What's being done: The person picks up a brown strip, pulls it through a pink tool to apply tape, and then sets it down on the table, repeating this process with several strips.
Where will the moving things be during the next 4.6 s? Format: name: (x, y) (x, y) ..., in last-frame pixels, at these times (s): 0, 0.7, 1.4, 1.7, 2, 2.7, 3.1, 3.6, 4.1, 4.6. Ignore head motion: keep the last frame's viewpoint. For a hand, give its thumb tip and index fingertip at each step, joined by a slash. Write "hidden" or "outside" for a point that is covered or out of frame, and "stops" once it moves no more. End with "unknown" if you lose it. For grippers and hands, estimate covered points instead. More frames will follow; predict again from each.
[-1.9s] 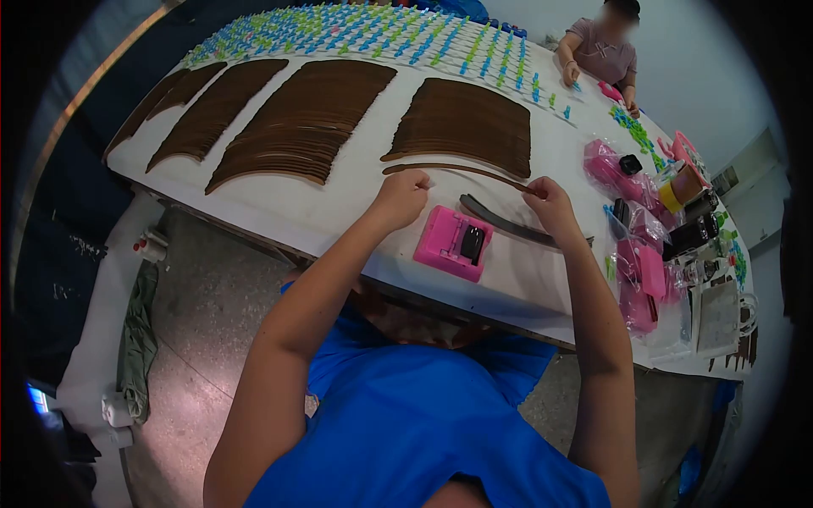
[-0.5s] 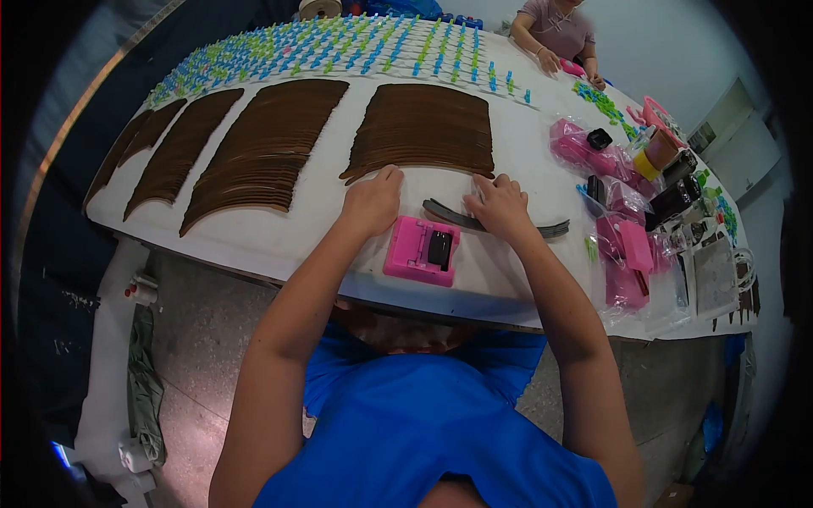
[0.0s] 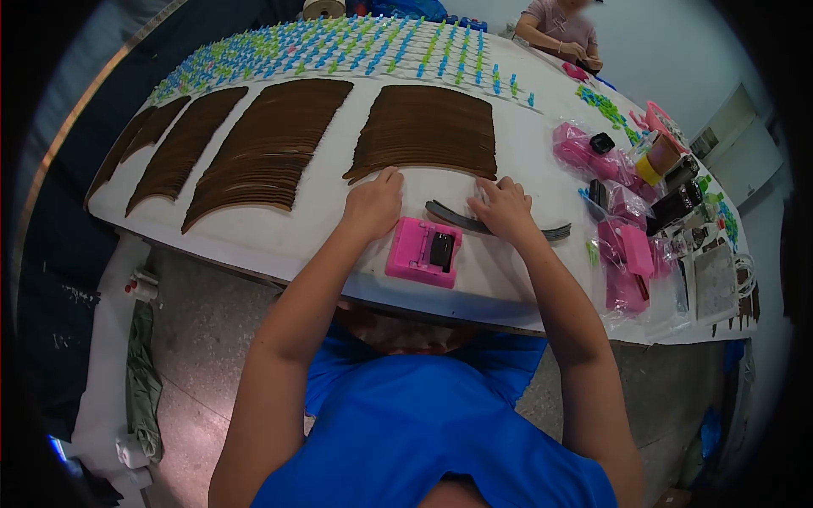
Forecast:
brown curved strip: hidden (493, 229) (493, 229) (463, 215) (423, 210) (367, 149) (378, 145) (351, 172) (359, 220) (360, 223)
left hand: (398, 195)/(395, 182) (389, 202)/(375, 189) (383, 207)/(378, 203) (447, 209)/(445, 205) (410, 217)/(413, 213) (411, 210)/(417, 210) (410, 213)/(414, 216) (398, 219)/(408, 220) (413, 242)/(424, 237) (414, 243)/(426, 238)
right hand: (472, 203)/(481, 183) (507, 243)/(511, 232) (513, 239)/(517, 235) (497, 223)/(501, 217) (495, 228)/(503, 222) (450, 236)/(449, 229) (442, 239)/(438, 230) (449, 244)/(443, 233) (472, 252)/(461, 245) (480, 255)/(469, 248)

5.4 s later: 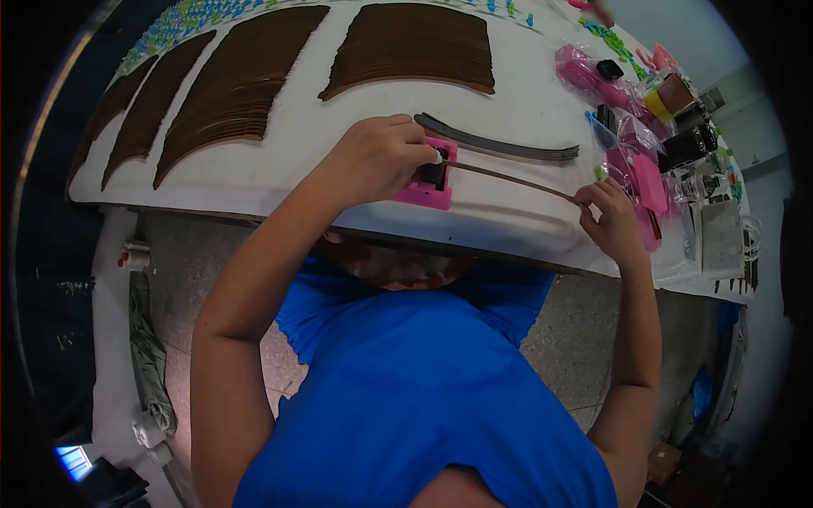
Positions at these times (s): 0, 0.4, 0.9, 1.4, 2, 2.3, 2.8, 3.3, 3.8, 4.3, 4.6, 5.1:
brown curved strip: (508, 178) (511, 175) (511, 176) (562, 142) (491, 136) (465, 110) (458, 69) (413, 77) (401, 87) (400, 87) (410, 87) (409, 83)
left hand: (411, 161)/(429, 158) (411, 161)/(428, 158) (412, 160)/(427, 158) (458, 162)/(470, 153) (398, 122)/(407, 108) (358, 121)/(365, 109) (325, 124)/(329, 111) (339, 115)/(336, 102) (368, 125)/(377, 118) (379, 126)/(384, 116) (385, 122)/(386, 109) (386, 116)/(385, 102)
right hand: (587, 208)/(584, 201) (593, 203)/(589, 196) (593, 204)/(589, 197) (665, 156)/(661, 142) (613, 183)/(610, 174) (604, 175)/(595, 168) (559, 129)/(564, 108) (521, 109)/(522, 99) (491, 102)/(492, 100) (487, 129)/(488, 112) (473, 131)/(478, 116) (467, 121)/(475, 100)

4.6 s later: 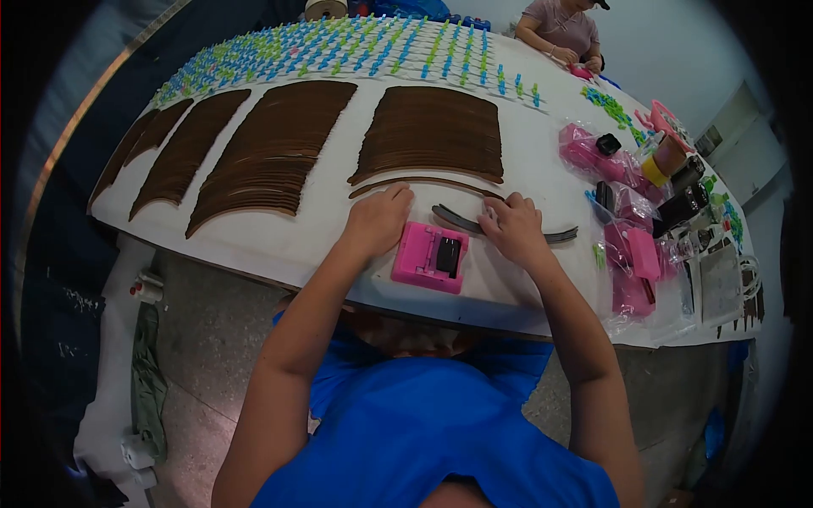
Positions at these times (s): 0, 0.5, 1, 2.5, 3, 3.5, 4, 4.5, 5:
brown curved strip: hidden hidden hidden (498, 233) (502, 234) (448, 212) (371, 176) (389, 151) (388, 149)
left hand: (406, 210)/(407, 198) (408, 205)/(406, 190) (407, 204)/(407, 189) (397, 207)/(389, 194) (389, 210)/(388, 201) (449, 226)/(455, 221) (432, 222)/(432, 217) (427, 220)/(427, 219) (417, 219)/(424, 220)
right hand: (483, 220)/(488, 204) (478, 210)/(486, 189) (477, 209)/(486, 187) (515, 249)/(518, 238) (523, 243)/(525, 239) (499, 226)/(504, 221) (471, 237)/(475, 232) (453, 246)/(451, 237) (445, 245)/(445, 236)

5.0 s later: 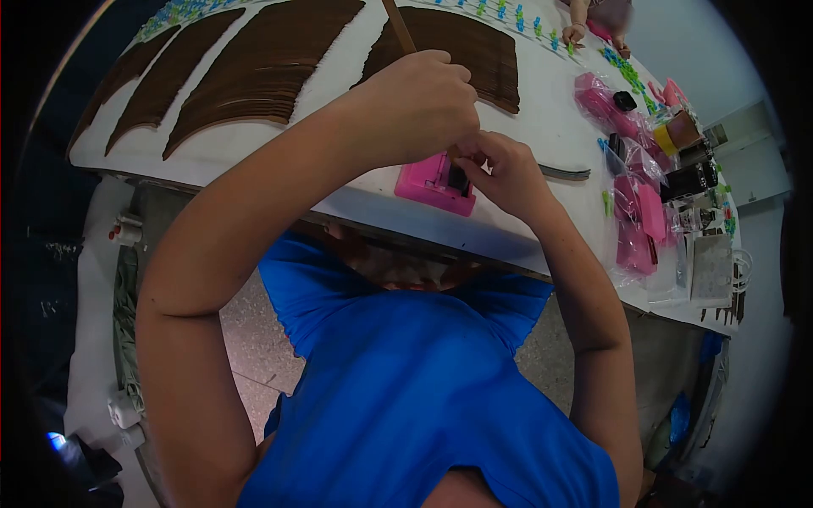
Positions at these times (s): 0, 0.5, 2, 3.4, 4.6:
brown curved strip: (409, 48) (362, 104) (531, 192) (528, 150) (450, 91)
left hand: (436, 124)/(443, 127) (421, 140)/(431, 141) (447, 166)/(460, 165) (443, 134)/(455, 118) (365, 115)/(370, 104)
right hand: (460, 161)/(462, 150) (481, 169)/(472, 157) (601, 228)/(599, 222) (629, 195)/(628, 188) (551, 135)/(551, 124)

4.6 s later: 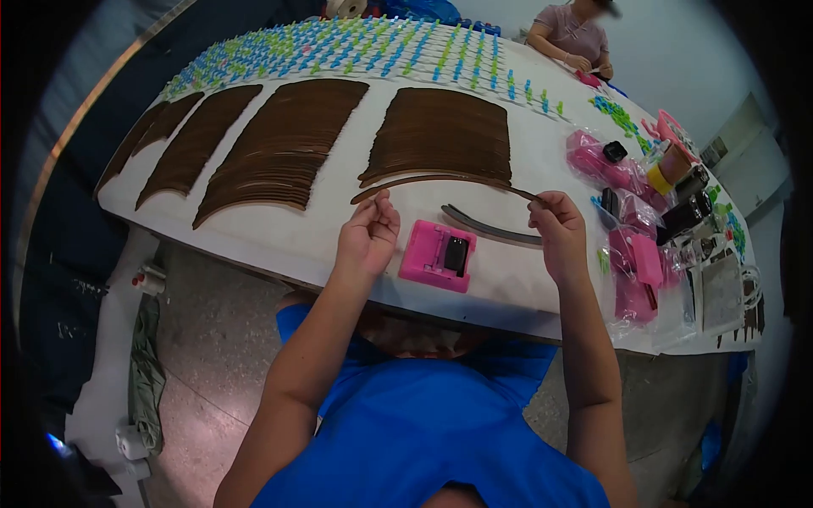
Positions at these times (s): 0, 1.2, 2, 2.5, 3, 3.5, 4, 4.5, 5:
brown curved strip: hidden hidden hidden hidden hidden (502, 236) (505, 235) (494, 228) (476, 229)
left hand: (371, 203)/(375, 193) (417, 210)/(414, 203) (423, 200)/(416, 190) (422, 202)/(416, 189) (418, 204)/(412, 199) (412, 222)/(409, 218) (409, 219)/(407, 218) (455, 213)/(455, 206) (454, 232)/(459, 224)
right hand: (535, 209)/(535, 198) (494, 223)/(499, 209) (483, 214)/(492, 192) (482, 214)/(492, 192) (503, 231)/(508, 211) (518, 246)/(522, 241) (518, 245)/(522, 241) (508, 234)/(514, 230) (519, 243)/(522, 235)

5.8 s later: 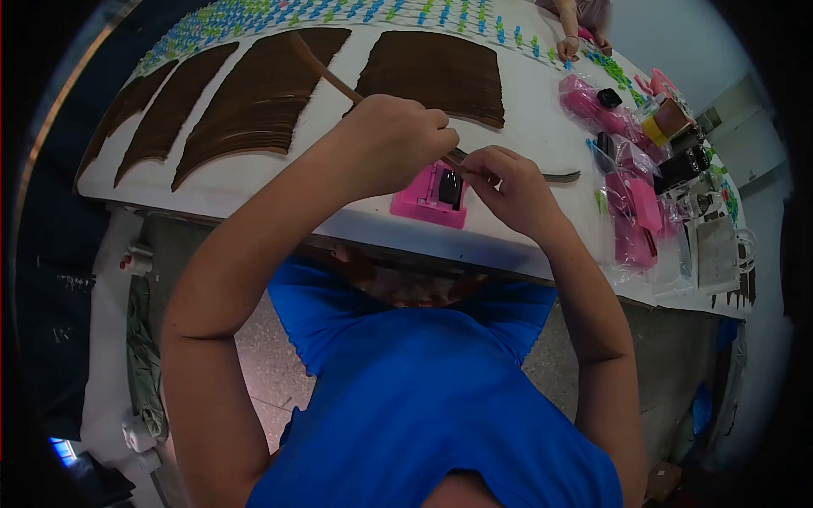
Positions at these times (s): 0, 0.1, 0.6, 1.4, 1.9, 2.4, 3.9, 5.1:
brown curved strip: (365, 103) (367, 94) (390, 73) (352, 140) (359, 157) (362, 158) (522, 198) (482, 143)
left hand: (426, 147)/(431, 144) (421, 147)/(429, 145) (419, 145)/(426, 146) (410, 164)/(420, 165) (419, 174)/(432, 171) (424, 177)/(435, 174) (439, 176)/(452, 175) (385, 151)/(390, 143)
right hand: (471, 176)/(470, 168) (463, 178)/(462, 169) (449, 177)/(449, 168) (470, 186)/(460, 176) (481, 191)/(469, 184) (486, 193)/(473, 184) (593, 227)/(588, 216) (594, 194)/(586, 192)

